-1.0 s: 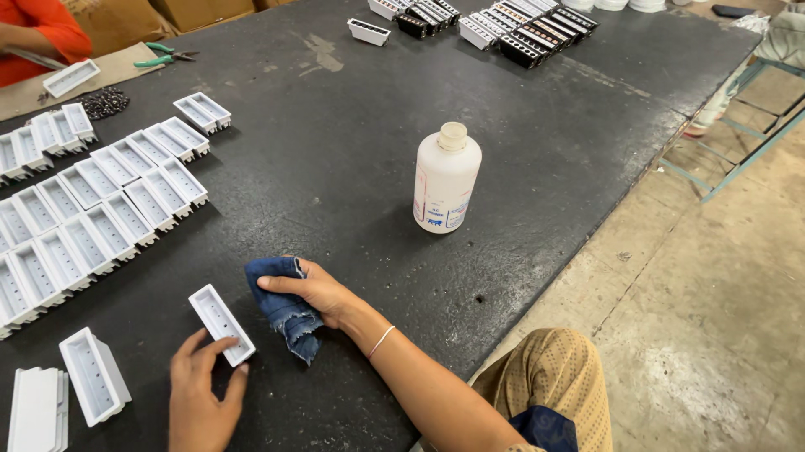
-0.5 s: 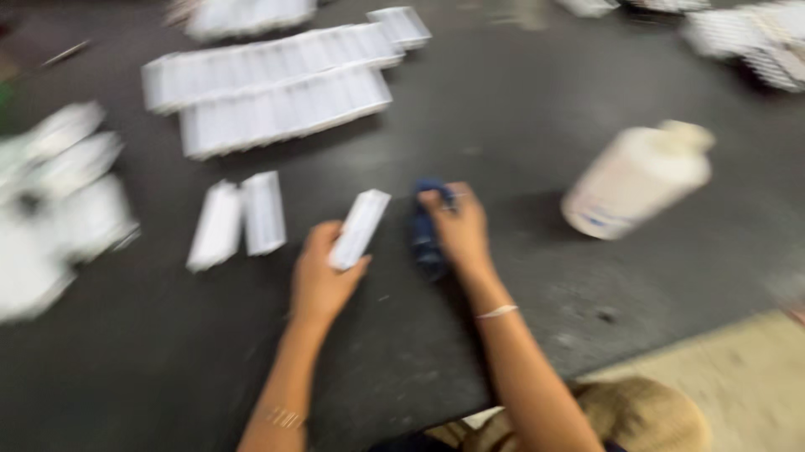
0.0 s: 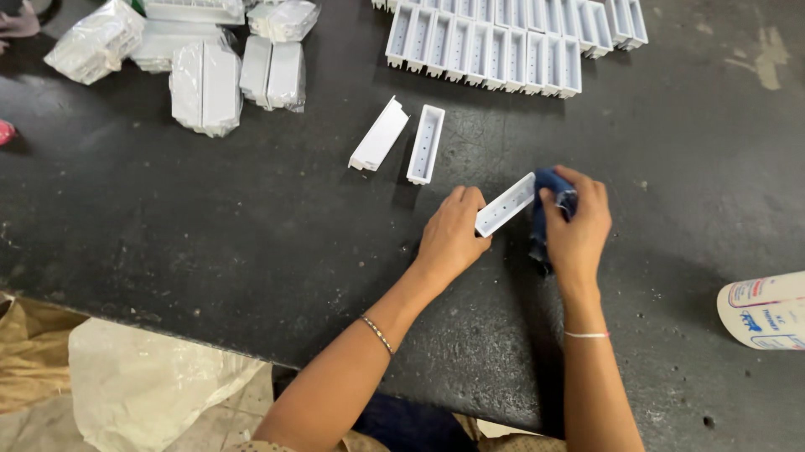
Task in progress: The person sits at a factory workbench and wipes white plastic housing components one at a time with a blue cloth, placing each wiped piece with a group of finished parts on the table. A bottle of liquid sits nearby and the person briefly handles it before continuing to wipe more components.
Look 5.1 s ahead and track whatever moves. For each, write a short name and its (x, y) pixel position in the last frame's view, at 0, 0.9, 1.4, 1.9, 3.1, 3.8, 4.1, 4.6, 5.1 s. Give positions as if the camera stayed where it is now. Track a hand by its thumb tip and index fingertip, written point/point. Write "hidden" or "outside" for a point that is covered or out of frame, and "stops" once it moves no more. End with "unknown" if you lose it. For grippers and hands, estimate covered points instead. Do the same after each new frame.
white plastic housing: (506, 205) (511, 201) (516, 208) (505, 214) (486, 211) (498, 217) (498, 215) (487, 210) (487, 209)
blue cloth: (547, 216) (499, 238) (555, 195) (567, 251) (527, 252) (519, 237) (525, 237) (514, 218) (513, 209)
left hand: (486, 233)/(479, 209) (486, 230)/(477, 209) (487, 225)/(481, 210) (469, 197)/(470, 161) (485, 203)/(480, 177) (502, 216)/(501, 186) (508, 213)/(490, 184) (483, 198)/(487, 182) (484, 197)/(488, 177)
right hand: (548, 190)/(564, 171) (509, 239)/(507, 211) (552, 174)/(560, 156) (568, 220)/(573, 209) (513, 241)/(528, 219) (515, 212)/(524, 200) (522, 209)/(534, 197) (502, 190)/(521, 181) (507, 180)/(528, 173)

